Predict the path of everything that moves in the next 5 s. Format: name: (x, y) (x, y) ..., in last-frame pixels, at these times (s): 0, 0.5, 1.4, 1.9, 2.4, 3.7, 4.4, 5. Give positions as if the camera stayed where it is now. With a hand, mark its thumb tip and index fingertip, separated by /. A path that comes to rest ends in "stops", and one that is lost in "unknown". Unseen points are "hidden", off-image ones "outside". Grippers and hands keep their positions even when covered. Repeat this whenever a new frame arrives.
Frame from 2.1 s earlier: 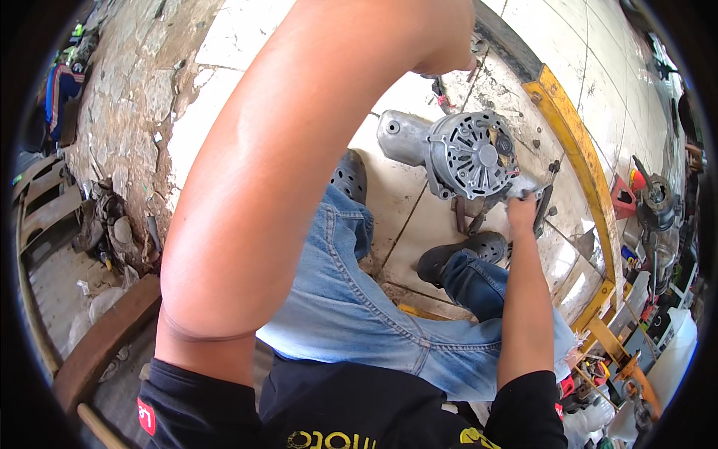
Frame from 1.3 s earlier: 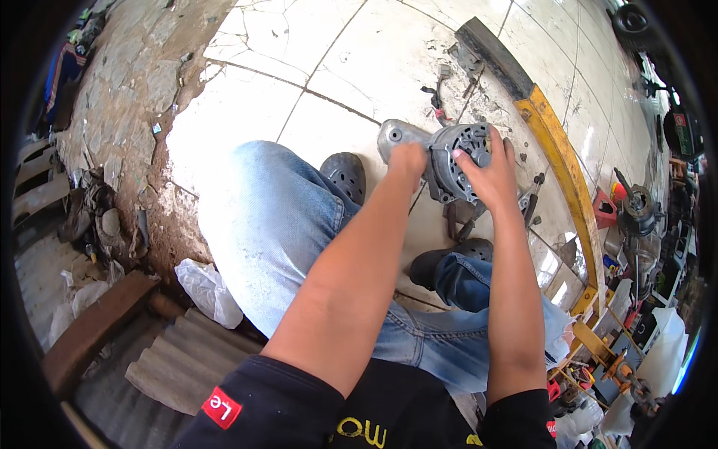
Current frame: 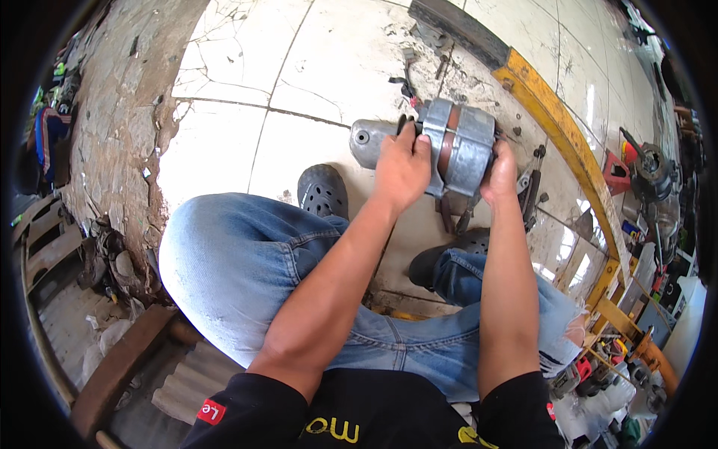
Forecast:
silver alternator: (458, 147) (455, 144) (474, 164) (482, 174) (480, 173) (477, 165) (475, 163) (463, 161)
folded sandpaper piece: hidden hidden hidden hidden hidden (439, 214) (497, 217) (500, 187)
left hand: (424, 136)/(414, 129) (416, 152)/(407, 134) (440, 186)/(433, 151) (435, 187)/(428, 151) (448, 206)/(424, 152) (440, 192)/(419, 127) (455, 195)/(433, 133) (454, 196)/(437, 134)
right hand: (489, 143)/(483, 121) (489, 136)/(480, 114) (505, 143)/(490, 138) (491, 145)/(493, 138) (490, 145)/(493, 139) (450, 217)/(448, 211) (501, 212)/(495, 211) (502, 197)/(503, 173)

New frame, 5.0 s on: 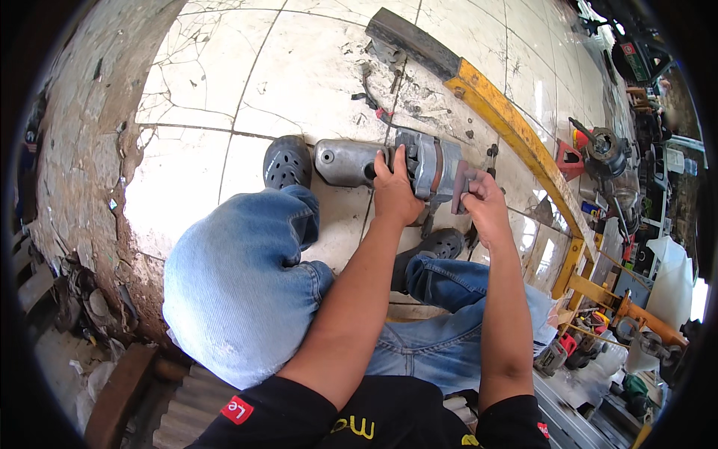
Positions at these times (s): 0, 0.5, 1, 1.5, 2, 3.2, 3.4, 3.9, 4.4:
folded sandpaper piece: (462, 186) (460, 177) (453, 158) (451, 166) (448, 150) (440, 161) (439, 162) (442, 167) (433, 159)
left hand: (420, 200)/(399, 144) (419, 200)/(400, 140) (398, 143)/(377, 130) (398, 137)/(379, 148) (405, 129)/(388, 135) (401, 136)/(385, 142) (402, 135)/(386, 140) (403, 136)/(389, 141) (403, 134)/(394, 142)
right hand: (465, 195)/(464, 174) (460, 179)/(460, 159) (453, 179)/(453, 154) (456, 179)/(461, 161) (456, 162)/(455, 147) (439, 170)/(444, 166) (442, 169)/(451, 163) (440, 181)/(446, 158) (423, 209)/(430, 164)

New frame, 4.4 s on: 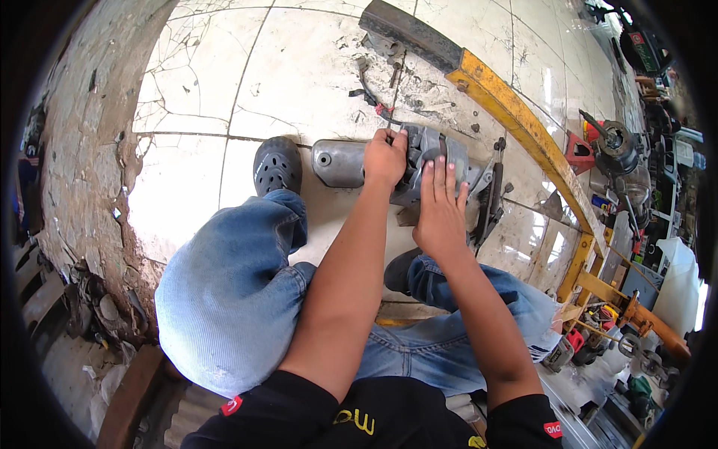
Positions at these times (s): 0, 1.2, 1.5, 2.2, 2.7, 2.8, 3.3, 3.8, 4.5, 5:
silver alternator: (431, 161) (399, 143) (386, 147) stops
long metal valve cover: (353, 164) (353, 164) (353, 164) (413, 200) (409, 204) (415, 206) (493, 200) (523, 126) (455, 106) (431, 105)
folded sandpaper piece: (434, 159) (403, 145) (407, 142) (477, 194) (467, 185) (476, 188) (558, 211) (598, 206) (521, 180) (494, 177)
left hand: (402, 132)/(394, 141) (366, 141)/(364, 144) (346, 149)/(349, 152) (316, 194)/(307, 209) (321, 207)/(311, 215) (328, 215)/(320, 220) (405, 186)/(383, 169) (413, 50)/(374, 33) (362, 41)/(355, 43) (360, 54)/(349, 48)
right hand: (424, 211)/(430, 165) (409, 184)/(404, 151) (416, 167)/(414, 147) (487, 186)/(481, 188) (472, 173)/(484, 179) (482, 178)/(490, 181) (573, 197)/(559, 201) (613, 184)/(599, 190) (533, 164)/(523, 168) (505, 165)/(498, 166)

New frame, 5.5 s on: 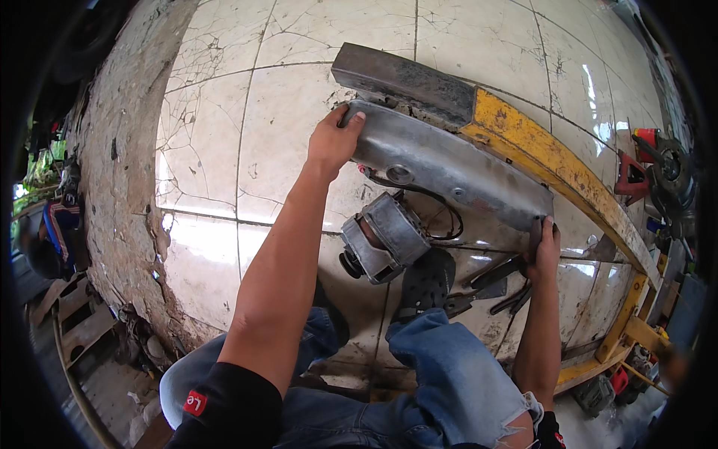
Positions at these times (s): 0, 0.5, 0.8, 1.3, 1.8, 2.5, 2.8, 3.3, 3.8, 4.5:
silver alternator: (385, 237) (385, 237) (385, 237) (379, 238) (401, 228) (400, 225) (398, 224) (400, 225) (403, 221) (403, 220)
folded sandpaper piece: (535, 238) (542, 221) (539, 220) (416, 237) (433, 253) (449, 190) (411, 217) (390, 220) (379, 232) (376, 246)
left hand: (360, 116)/(343, 109) (347, 107)/(341, 112) (326, 152)/(322, 152) (340, 216)/(366, 232) (369, 201)/(373, 200) (418, 257)/(360, 214) (419, 254)/(367, 212) (355, 218)/(343, 200) (358, 204)/(363, 207) (360, 205)/(364, 207)
right hand: (550, 216)/(544, 220) (554, 194)/(547, 202) (551, 197)/(547, 204) (399, 214)/(413, 206) (429, 224)/(431, 212) (458, 204)/(457, 197) (428, 229)/(417, 210) (434, 255)/(397, 226) (421, 257)/(388, 229) (414, 298)/(386, 245)

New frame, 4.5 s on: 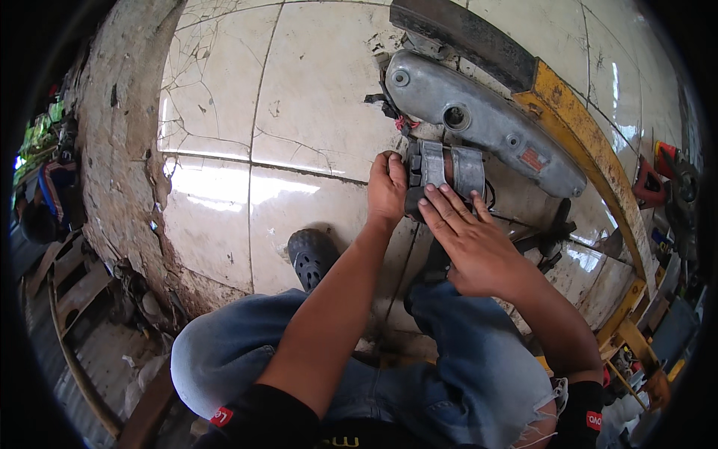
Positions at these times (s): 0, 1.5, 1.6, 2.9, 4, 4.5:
folded sandpaper piece: (416, 201) (423, 199) (425, 183) (413, 173) (459, 183) (465, 198)
right hand: (449, 262)/(429, 201) (430, 235)/(432, 189) (431, 224)/(435, 180) (417, 219)/(423, 179) (473, 221)/(464, 186) (473, 229)/(465, 194)

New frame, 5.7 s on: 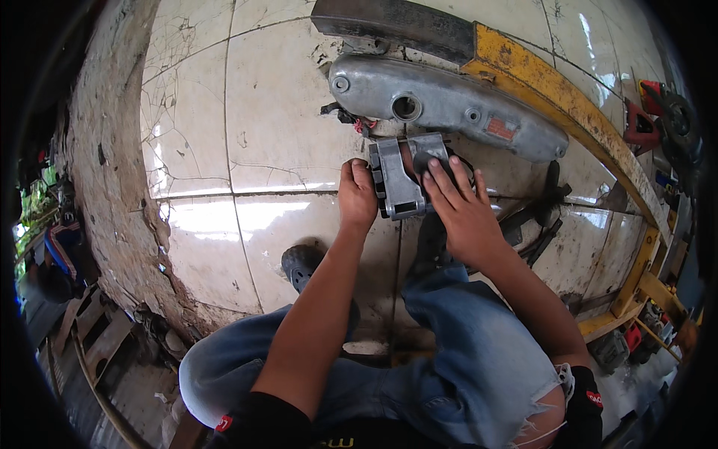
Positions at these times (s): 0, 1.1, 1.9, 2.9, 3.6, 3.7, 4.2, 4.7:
folded sandpaper piece: (425, 164) (430, 145) (426, 168) (436, 193) (442, 194) (442, 193) (449, 200) (497, 190)
left hand: (356, 159)/(362, 165) (356, 160)/(362, 164) (352, 163)/(360, 168) (354, 163)/(363, 168) (356, 163)/(363, 167) (354, 163)/(363, 167) (354, 162)/(360, 167) (372, 190)/(363, 173)
right hand: (449, 212)/(428, 180) (460, 200)/(431, 161) (460, 208)/(429, 176) (454, 220)/(445, 208) (461, 212)/(449, 207) (459, 212)/(446, 207) (474, 206)/(462, 198) (505, 201)/(498, 188)

